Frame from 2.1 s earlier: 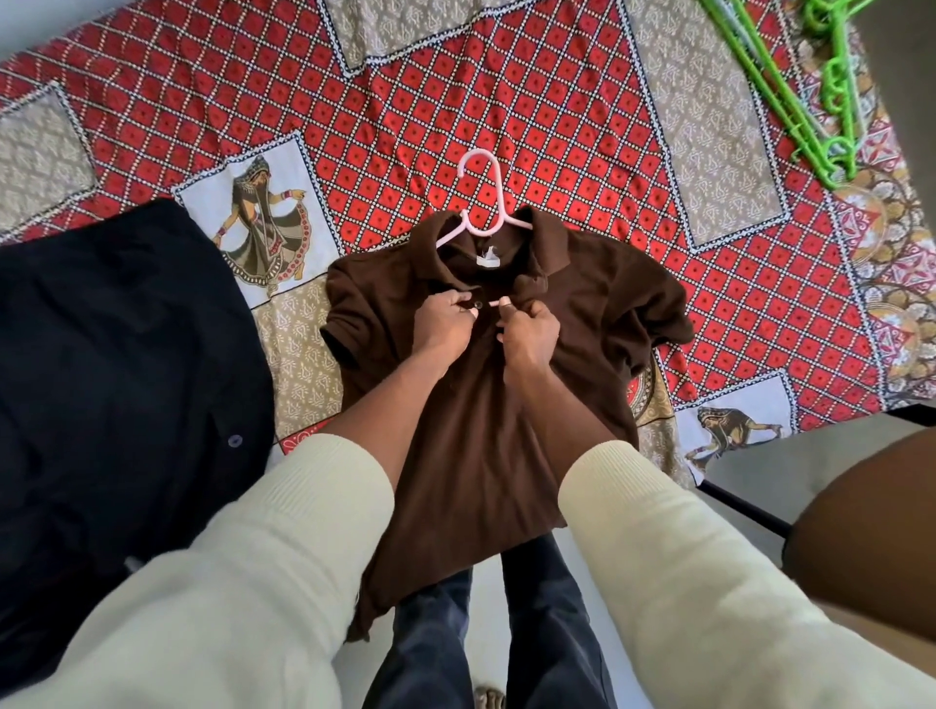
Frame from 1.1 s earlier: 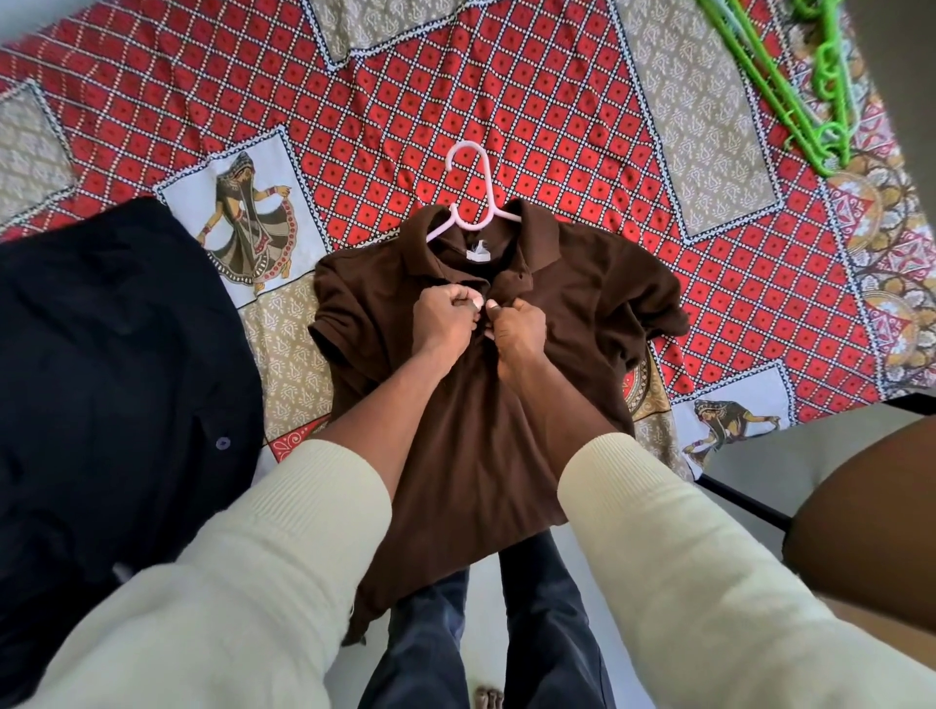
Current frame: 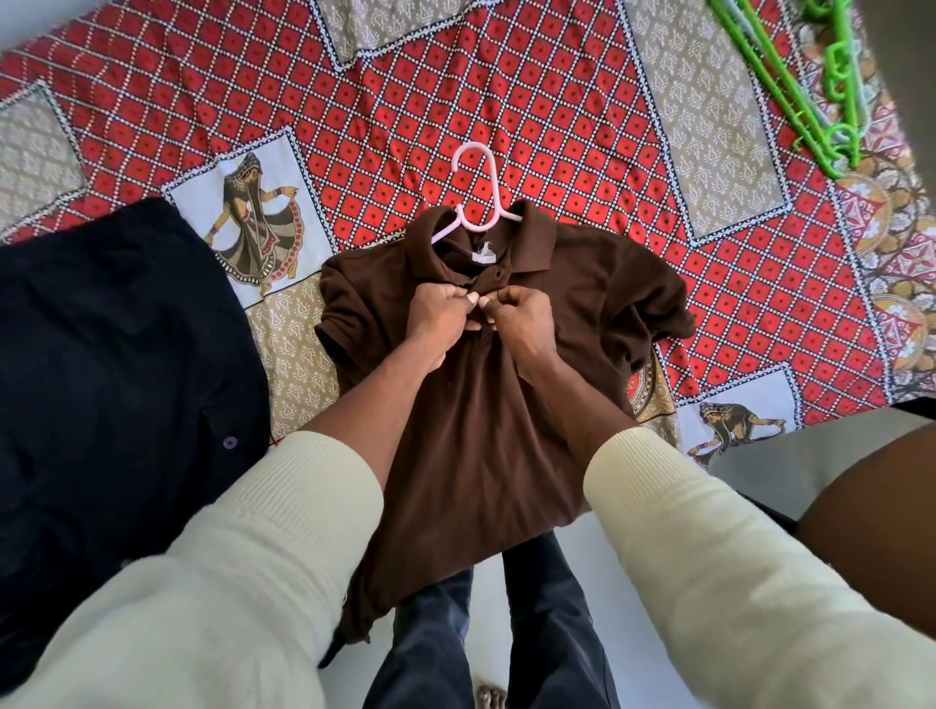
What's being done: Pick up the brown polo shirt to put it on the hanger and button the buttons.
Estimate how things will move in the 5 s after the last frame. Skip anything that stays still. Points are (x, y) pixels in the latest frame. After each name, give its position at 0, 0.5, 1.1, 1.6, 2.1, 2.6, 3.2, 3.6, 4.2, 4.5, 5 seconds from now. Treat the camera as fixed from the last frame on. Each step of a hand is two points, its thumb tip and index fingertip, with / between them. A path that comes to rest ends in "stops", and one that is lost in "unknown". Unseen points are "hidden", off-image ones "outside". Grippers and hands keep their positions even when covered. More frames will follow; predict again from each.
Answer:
brown polo shirt: (480, 401) (481, 399) (483, 391) (480, 396) (480, 399) (483, 399) (483, 395) (480, 395) (478, 398) (483, 439) outside
pink plastic hanger: (480, 225) (480, 225) (480, 225) (480, 225) (480, 225) (480, 225) (480, 225) (479, 225) (497, 184) (516, 111) hidden
left hand: (474, 298)/(480, 305) (459, 292)/(470, 280) (478, 263)/(481, 280) (477, 256)/(480, 257) (471, 262)/(475, 258) (492, 261)/(488, 270) (471, 249)/(475, 272) (444, 253)/(426, 234) (415, 218)/(408, 215) (370, 131)/(381, 119) unknown
right hand: (484, 301)/(481, 310) (487, 301)/(490, 304) (490, 268)/(497, 271) (491, 269)/(488, 262) (491, 268)/(486, 264) (489, 275)/(481, 270) (489, 266)/(486, 270) (509, 204)/(518, 186) (519, 135)/(522, 144) outside unknown

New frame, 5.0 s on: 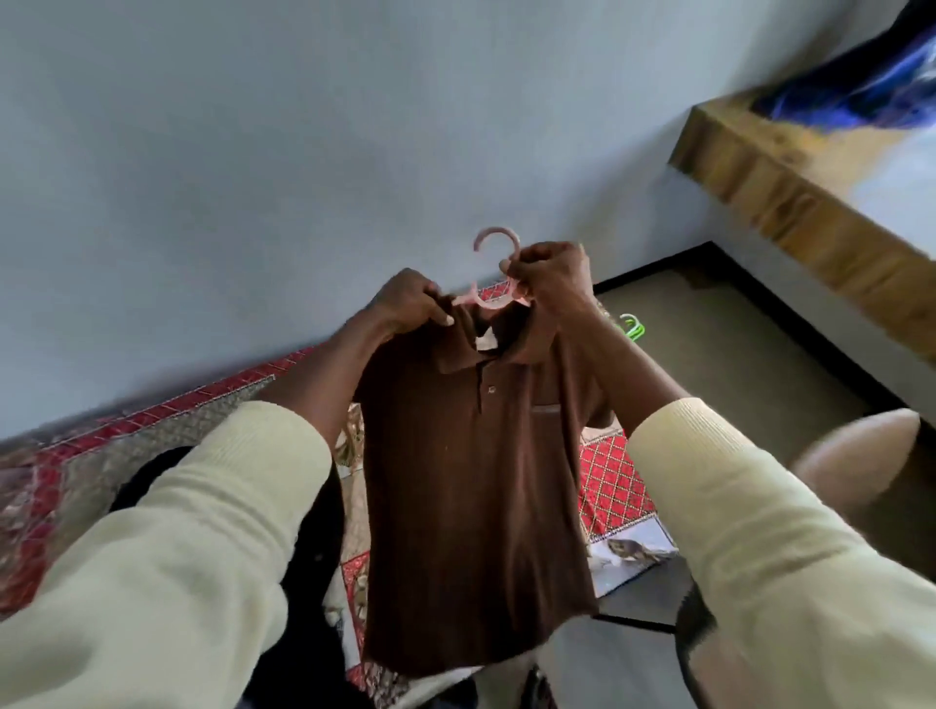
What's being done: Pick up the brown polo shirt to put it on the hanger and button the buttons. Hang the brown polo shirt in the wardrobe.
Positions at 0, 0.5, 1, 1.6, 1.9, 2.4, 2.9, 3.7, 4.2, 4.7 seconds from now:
brown polo shirt: (477, 482) (571, 374) (685, 340) outside hidden hidden hidden hidden hidden hidden
pink plastic hanger: (493, 301) (609, 166) outside hidden hidden hidden hidden hidden hidden hidden
left hand: (450, 326)/(442, 315) (501, 197)/(494, 172) (638, 113)/outside outside unknown
right hand: (502, 269)/(511, 276) (637, 102)/(643, 114) outside unknown

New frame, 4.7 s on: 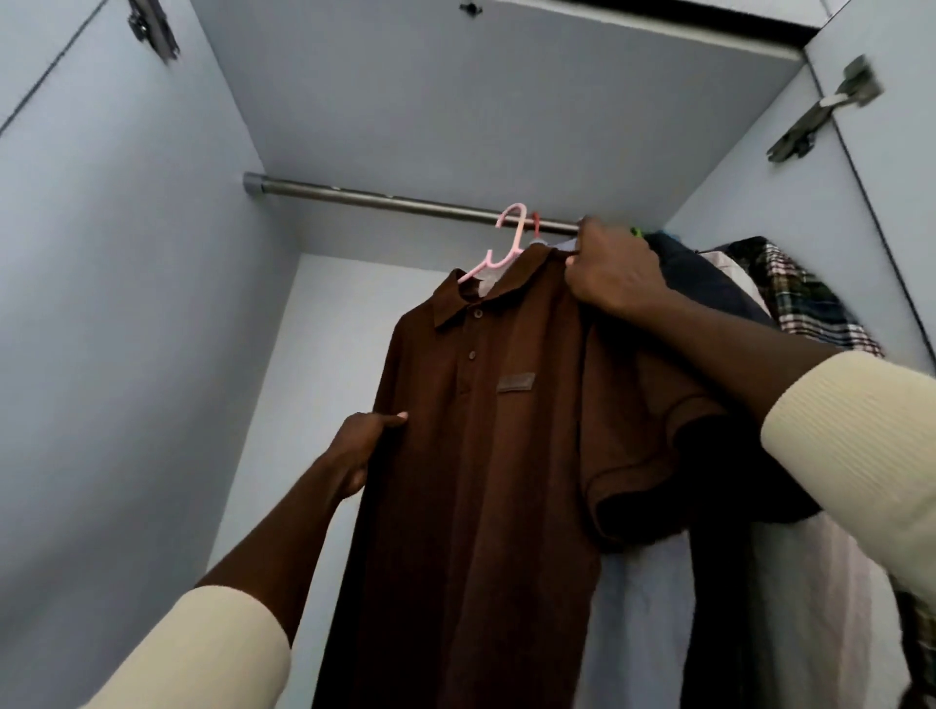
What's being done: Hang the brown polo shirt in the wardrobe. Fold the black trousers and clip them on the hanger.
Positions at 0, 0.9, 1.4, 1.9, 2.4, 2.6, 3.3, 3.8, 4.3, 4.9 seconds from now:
brown polo shirt: (490, 475) (457, 448) (473, 482) (493, 477) (493, 477) hidden hidden hidden hidden hidden
pink plastic hanger: (500, 262) (465, 262) (489, 261) hidden hidden hidden hidden hidden hidden hidden
left hand: (409, 418)/(401, 421) (434, 424)/(436, 421) (424, 494)/(419, 466) outside/(369, 666) unknown
right hand: (574, 259)/(586, 239) (502, 261)/(535, 241) (500, 479)/(552, 442) outside unknown

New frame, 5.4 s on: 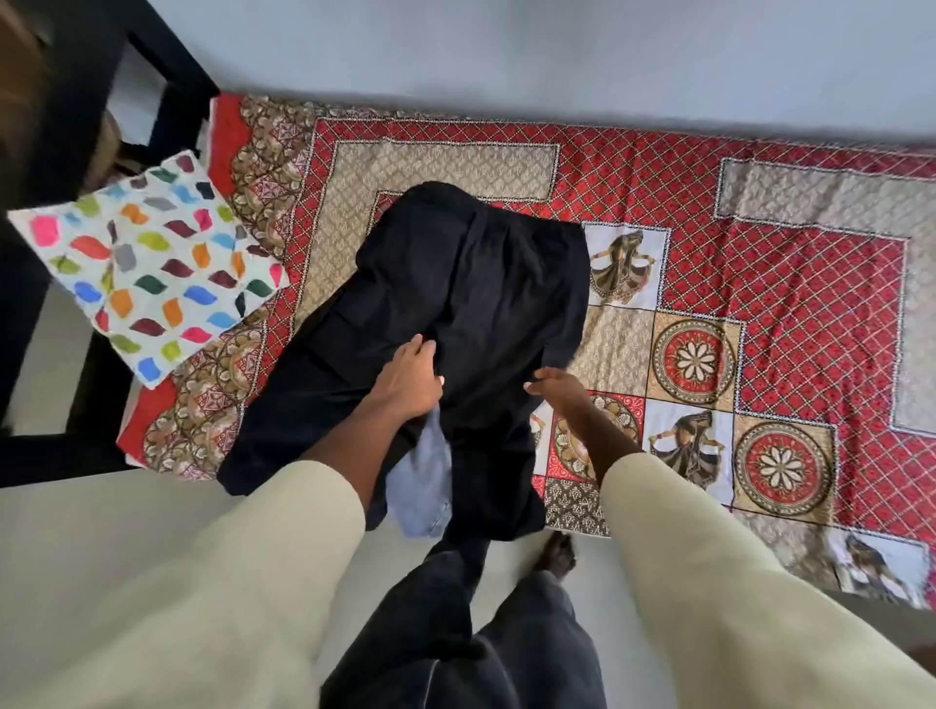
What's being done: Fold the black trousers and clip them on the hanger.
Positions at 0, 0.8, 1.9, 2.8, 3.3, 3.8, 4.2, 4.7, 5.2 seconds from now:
black trousers: (453, 336) (445, 338) (442, 360) (518, 276) (690, 163) (813, 158) (891, 111) (796, 273) (788, 275)
left hand: (440, 373)/(428, 338) (410, 347)/(403, 321) (439, 317)/(440, 311) outside unknown
right hand: (526, 388)/(533, 376) (526, 354)/(528, 355) (463, 462)/(455, 438) (725, 13)/(695, 15) unknown

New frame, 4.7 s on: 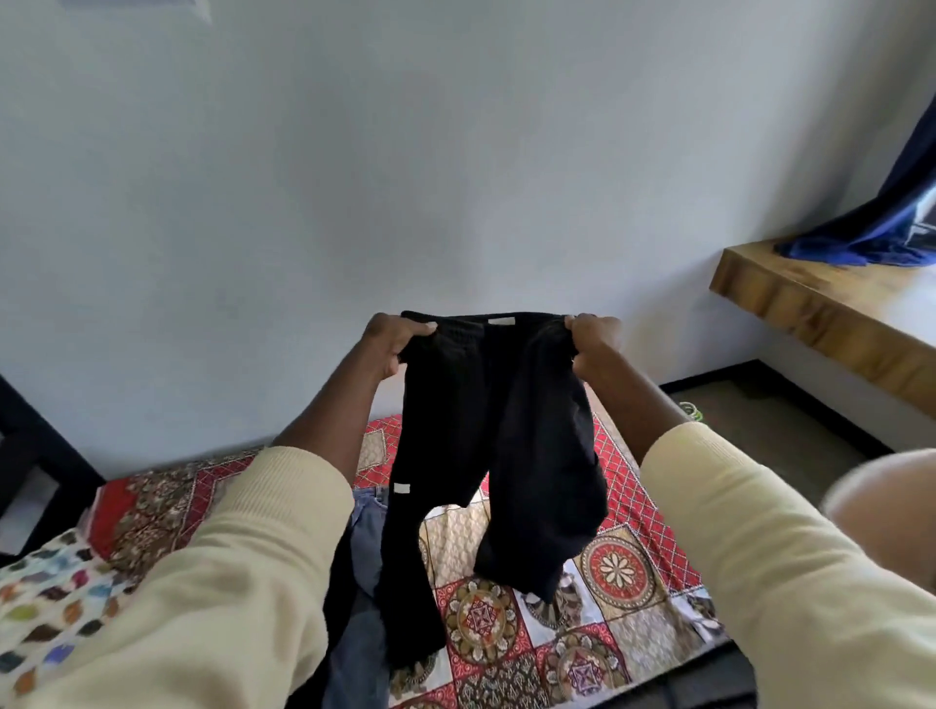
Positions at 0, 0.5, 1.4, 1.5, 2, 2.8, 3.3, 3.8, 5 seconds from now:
black trousers: (497, 431) (490, 434) (461, 423) (459, 421) (450, 422) (515, 355) (525, 328) (516, 350) (545, 364)
left hand: (437, 333)/(432, 333) (494, 352)/(497, 343) (448, 318)/(464, 292) (449, 315)/(466, 290) (434, 299)/(445, 277) (441, 135)/(436, 106) (447, 101)/(444, 60) (460, 111)/(456, 82) (512, 169)/(515, 154)
right hand: (561, 327)/(566, 325) (509, 364)/(510, 366) (549, 342)/(550, 345) (550, 341)/(549, 342) (536, 330)/(542, 328) (610, 134)/(586, 140) (619, 61)/(604, 93) (592, 139)/(600, 133) (617, 345)/(612, 333)

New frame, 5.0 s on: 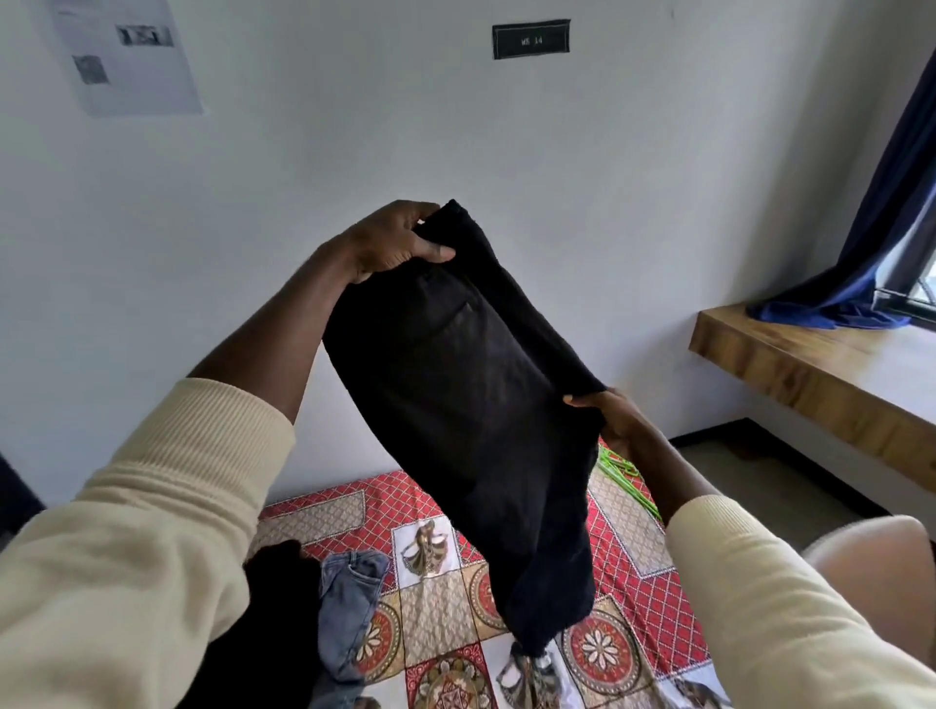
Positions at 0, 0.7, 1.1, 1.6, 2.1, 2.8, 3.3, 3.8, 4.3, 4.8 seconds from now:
black trousers: (490, 431) (525, 518) (475, 554) (477, 571) (485, 570) (501, 564) (519, 552) (525, 554) (531, 537) (528, 546)
left hand: (448, 259)/(452, 245) (403, 489)/(405, 484) (364, 598)/(362, 589) (402, 636)/(399, 613) (495, 591)/(489, 575) (559, 555)/(551, 542) (555, 552)/(553, 543) (571, 568)/(565, 542) (562, 515)/(559, 514) (575, 537)/(559, 509)
right hand: (564, 412)/(562, 400) (548, 442)/(557, 438) (478, 585)/(475, 577) (462, 615)/(465, 599) (536, 596)/(531, 585) (650, 563)/(662, 588) (657, 532)/(662, 527) (661, 572)/(673, 547) (668, 495)/(663, 486) (660, 526)/(678, 514)

